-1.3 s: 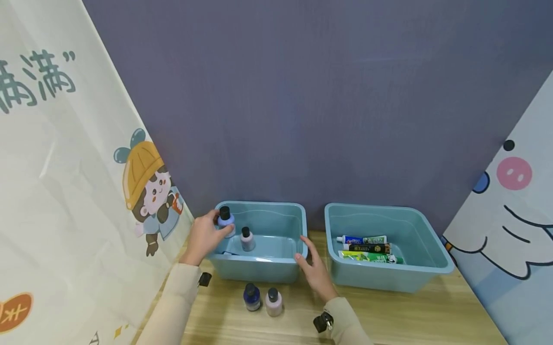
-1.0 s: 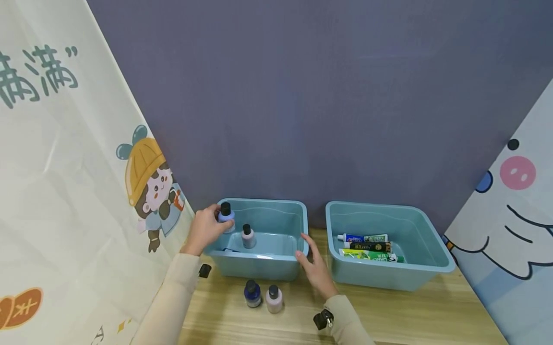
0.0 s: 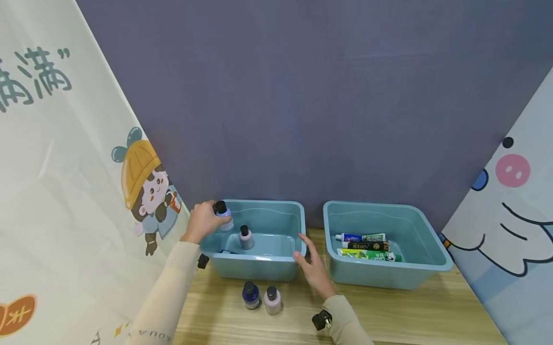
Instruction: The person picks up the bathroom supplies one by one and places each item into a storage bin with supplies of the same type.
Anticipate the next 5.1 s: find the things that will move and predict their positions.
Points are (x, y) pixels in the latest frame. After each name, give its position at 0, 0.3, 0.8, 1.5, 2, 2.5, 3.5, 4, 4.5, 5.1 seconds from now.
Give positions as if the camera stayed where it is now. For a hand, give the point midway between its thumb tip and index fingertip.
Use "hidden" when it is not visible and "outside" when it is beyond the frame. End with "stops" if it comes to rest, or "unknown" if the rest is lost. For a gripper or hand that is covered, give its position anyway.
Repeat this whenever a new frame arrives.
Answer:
light blue bottle with black cap: (224, 216) (224, 215) (225, 215) (226, 217) (225, 217) (226, 218) (229, 221) (229, 240) stops

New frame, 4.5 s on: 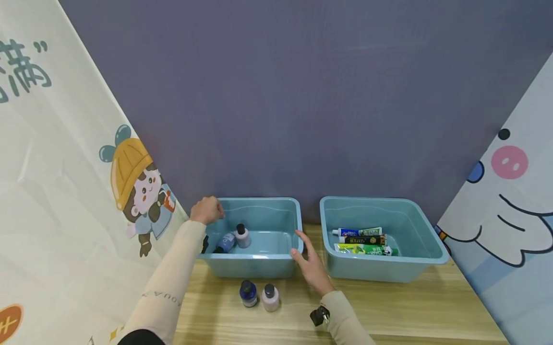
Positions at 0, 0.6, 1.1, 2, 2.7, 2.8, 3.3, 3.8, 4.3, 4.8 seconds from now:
left hand: (222, 217) (223, 219) (230, 225) (227, 252) (243, 280) (247, 283) (251, 289) stops

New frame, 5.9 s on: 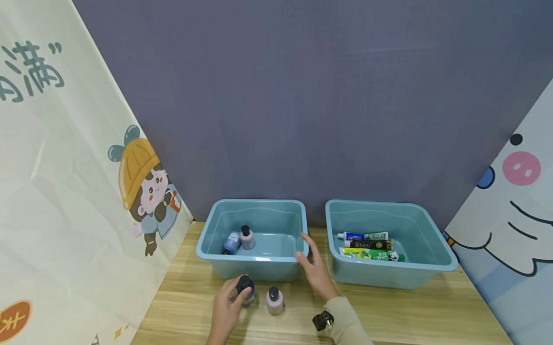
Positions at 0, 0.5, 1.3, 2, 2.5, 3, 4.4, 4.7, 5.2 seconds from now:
dark blue bottle with black cap: (246, 289) (246, 286) (244, 279) (244, 274) (241, 273) (240, 270) (238, 258) (238, 254) (240, 244)
left hand: (250, 286) (250, 282) (247, 273) (246, 269) (243, 268) (241, 264) (239, 253) (239, 249) (241, 238)

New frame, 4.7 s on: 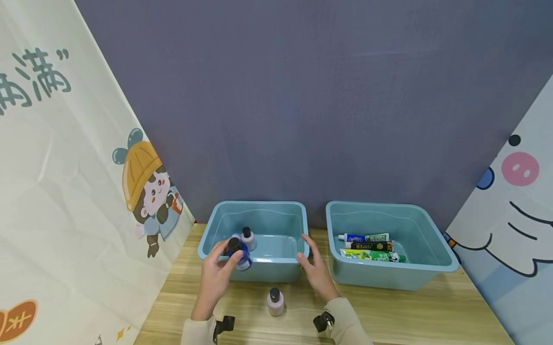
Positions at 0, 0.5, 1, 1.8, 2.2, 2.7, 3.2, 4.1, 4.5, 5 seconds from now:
dark blue bottle with black cap: (239, 254) (241, 245) (244, 238) (247, 230) (251, 226) (254, 223) (253, 220) (252, 216) (252, 215) (256, 219)
left hand: (241, 249) (242, 239) (246, 233) (251, 224) (254, 220) (258, 216) (257, 213) stops

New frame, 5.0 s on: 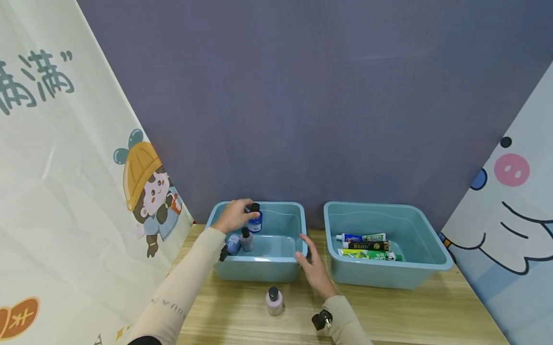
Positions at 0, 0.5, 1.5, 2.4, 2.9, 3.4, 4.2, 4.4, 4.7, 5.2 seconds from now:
dark blue bottle with black cap: (255, 218) (256, 220) (260, 230) (264, 234) stops
left hand: (259, 210) (260, 211) (262, 216) (256, 222) (255, 224) (245, 224) (241, 264) (249, 273) (266, 285) (276, 292)

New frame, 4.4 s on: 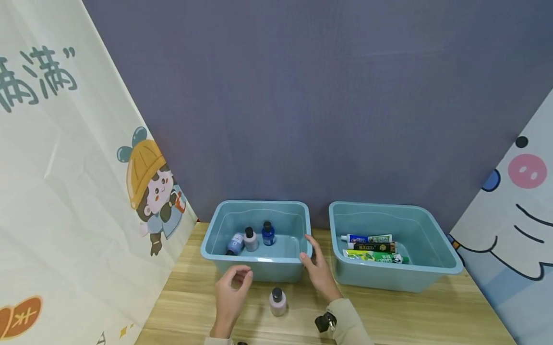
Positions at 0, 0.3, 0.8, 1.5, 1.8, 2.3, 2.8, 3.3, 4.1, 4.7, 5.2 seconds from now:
pale pink bottle with black cap: (278, 301) (278, 301) (278, 301) (278, 302) (278, 301) (278, 301) (277, 301) (275, 299) (270, 295) (267, 288) (265, 284)
left hand: (253, 273) (269, 287) (280, 293) (283, 298) (282, 299) (282, 299) (280, 298) (278, 296) (272, 290) (269, 284) (267, 280)

